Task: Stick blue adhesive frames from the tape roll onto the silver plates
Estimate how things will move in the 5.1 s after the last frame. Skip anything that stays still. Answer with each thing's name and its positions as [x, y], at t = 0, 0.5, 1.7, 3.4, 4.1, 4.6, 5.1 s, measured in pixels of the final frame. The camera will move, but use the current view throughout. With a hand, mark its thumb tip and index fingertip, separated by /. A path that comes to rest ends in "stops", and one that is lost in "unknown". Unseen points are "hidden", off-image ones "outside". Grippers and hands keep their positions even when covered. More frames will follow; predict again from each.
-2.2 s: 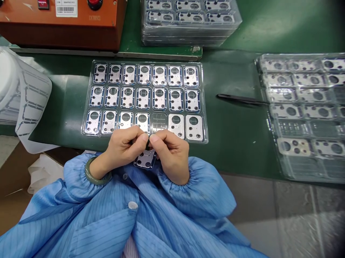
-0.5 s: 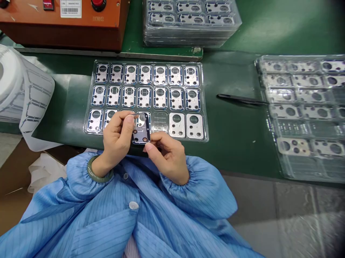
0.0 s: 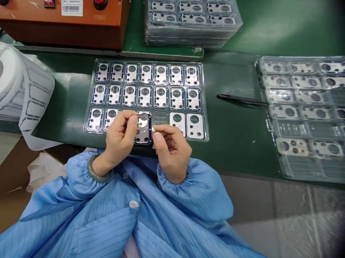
silver plate: [142, 129] [145, 136] [163, 123] [138, 126] stops
blue adhesive frame: hidden hidden hidden hidden hidden [69, 154] [27, 167]
white backing strip of the tape roll: [32, 122] [32, 122] [32, 122] [32, 122] [51, 138] hidden hidden
left hand: [135, 118]/[139, 118] [143, 122]/[145, 125] [142, 120]/[144, 111] [72, 147]/[73, 146] [69, 148]/[76, 148] [72, 151]/[77, 152] [40, 166]/[42, 166]
right hand: [154, 136]/[151, 131] [150, 122]/[152, 122] [165, 127]/[170, 119] [140, 146]/[135, 145] [70, 143]/[76, 145] unknown

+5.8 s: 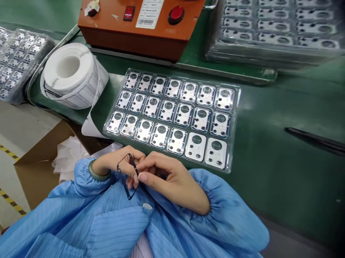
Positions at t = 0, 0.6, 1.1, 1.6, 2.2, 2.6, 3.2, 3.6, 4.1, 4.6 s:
silver plate: [195, 146] [195, 146] [195, 146] [195, 146] [195, 146] [195, 146] [195, 146] [195, 146] [195, 146] [203, 144]
blue adhesive frame: [128, 176] [202, 148] [212, 155] [204, 149] [203, 147] [202, 146] [203, 146] [203, 147] [201, 148] [210, 145]
left hand: [144, 182]/[138, 172] [169, 157]/[170, 151] [194, 154]/[190, 157] [193, 151]/[192, 154] [194, 150]/[190, 153] [193, 150]/[190, 153] [194, 151]/[190, 153] [191, 152]/[190, 152] [187, 152]/[189, 151] [194, 153]/[195, 149]
right hand: [139, 173]/[137, 172] [204, 160]/[202, 165] [215, 165]/[216, 171] [210, 155]/[210, 163] [207, 154]/[209, 164] [206, 153]/[209, 164] [206, 154]/[205, 163] [210, 159]/[206, 162] [207, 160]/[205, 163] [211, 158]/[214, 156]

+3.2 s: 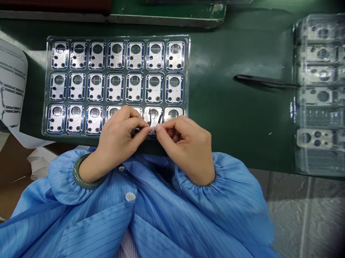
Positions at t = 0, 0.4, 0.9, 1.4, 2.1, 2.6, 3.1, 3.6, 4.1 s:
silver plate: [154, 120] [154, 120] [154, 120] [157, 116] [155, 109] [147, 115] [140, 123] [135, 125] [135, 126]
blue adhesive frame: [155, 119] [156, 120] [156, 120] [160, 116] [155, 109] [148, 115] [140, 123] [135, 125] [135, 126]
left hand: [148, 127]/[146, 129] [146, 128]/[146, 128] [144, 129]/[146, 128] [147, 129]/[147, 125] [138, 125]/[144, 118] [133, 121]/[136, 118] [128, 119]/[131, 119] [119, 118]/[132, 115] [120, 119]/[130, 120]
right hand: [159, 126]/[160, 136] [163, 130]/[161, 135] [163, 131]/[163, 135] [163, 129]/[166, 126] [153, 127]/[156, 125] [148, 132]/[151, 129] [144, 135]/[146, 136] [143, 138]/[144, 137] [143, 138]/[144, 139]

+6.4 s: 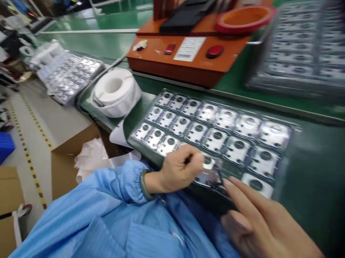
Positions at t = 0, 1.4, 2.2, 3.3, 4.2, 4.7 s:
silver plate: [208, 174] [208, 182] [213, 187] [209, 184] [207, 171] [239, 183]
blue adhesive frame: [209, 174] [208, 182] [213, 187] [209, 184] [208, 171] [239, 183]
left hand: [203, 156]/[199, 162] [207, 164]/[202, 174] [212, 167]/[204, 175] [205, 164]/[214, 173] [199, 151]/[204, 152] [214, 164]/[222, 159]
right hand: [219, 207]/[227, 181] [226, 180]/[215, 187] [225, 175]/[218, 183] [211, 178]/[208, 181] [216, 187]/[211, 184] [244, 191]/[252, 187]

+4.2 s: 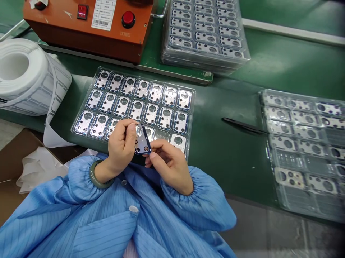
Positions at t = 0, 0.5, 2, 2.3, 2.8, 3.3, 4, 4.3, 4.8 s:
silver plate: [141, 140] [165, 140] [161, 140] [161, 140] [161, 140] [161, 140] [161, 140] [161, 140] hidden
blue adhesive frame: [142, 140] [165, 140] [161, 140] [161, 140] [161, 140] [161, 140] [161, 140] hidden hidden
blue adhesive frame: hidden hidden [11, 133] [65, 127] [144, 140] [157, 146] [169, 146] [189, 145] [183, 147]
white backing strip of the tape roll: [52, 130] [52, 130] [44, 128] [42, 120] stops
left hand: [132, 125]/[137, 124] [145, 133]/[149, 127] outside/[11, 133] [56, 134]/[39, 126] [131, 144]/[129, 142] [145, 141]/[144, 136] [155, 151]/[152, 151] [173, 148]/[172, 149] [175, 150]/[173, 152]
right hand: [149, 151]/[146, 150] [168, 145]/[173, 139] [141, 142]/[145, 138] [137, 145]/[138, 143] [154, 154]/[152, 147] [168, 157]/[166, 161] [173, 159]/[172, 164] [193, 153]/[190, 157] [187, 154]/[188, 162]

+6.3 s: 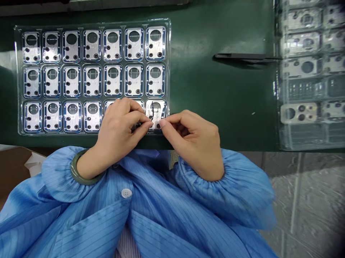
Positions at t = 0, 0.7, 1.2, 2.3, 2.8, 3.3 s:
silver plate: [156, 114] [156, 114] [156, 114] [147, 100] [141, 105] [134, 114]
blue adhesive frame: [158, 114] [157, 117] [160, 113] [147, 108] [140, 108] [133, 114]
left hand: [149, 121]/[146, 123] [146, 124]/[146, 123] [147, 124]/[145, 124] [131, 118]/[133, 105] [125, 115]/[126, 116] [119, 118]/[126, 115]
right hand: [163, 121]/[163, 129] [160, 129]/[162, 129] [165, 126]/[167, 125] [151, 121]/[151, 120] [142, 125]/[142, 125] [137, 129]/[136, 131]

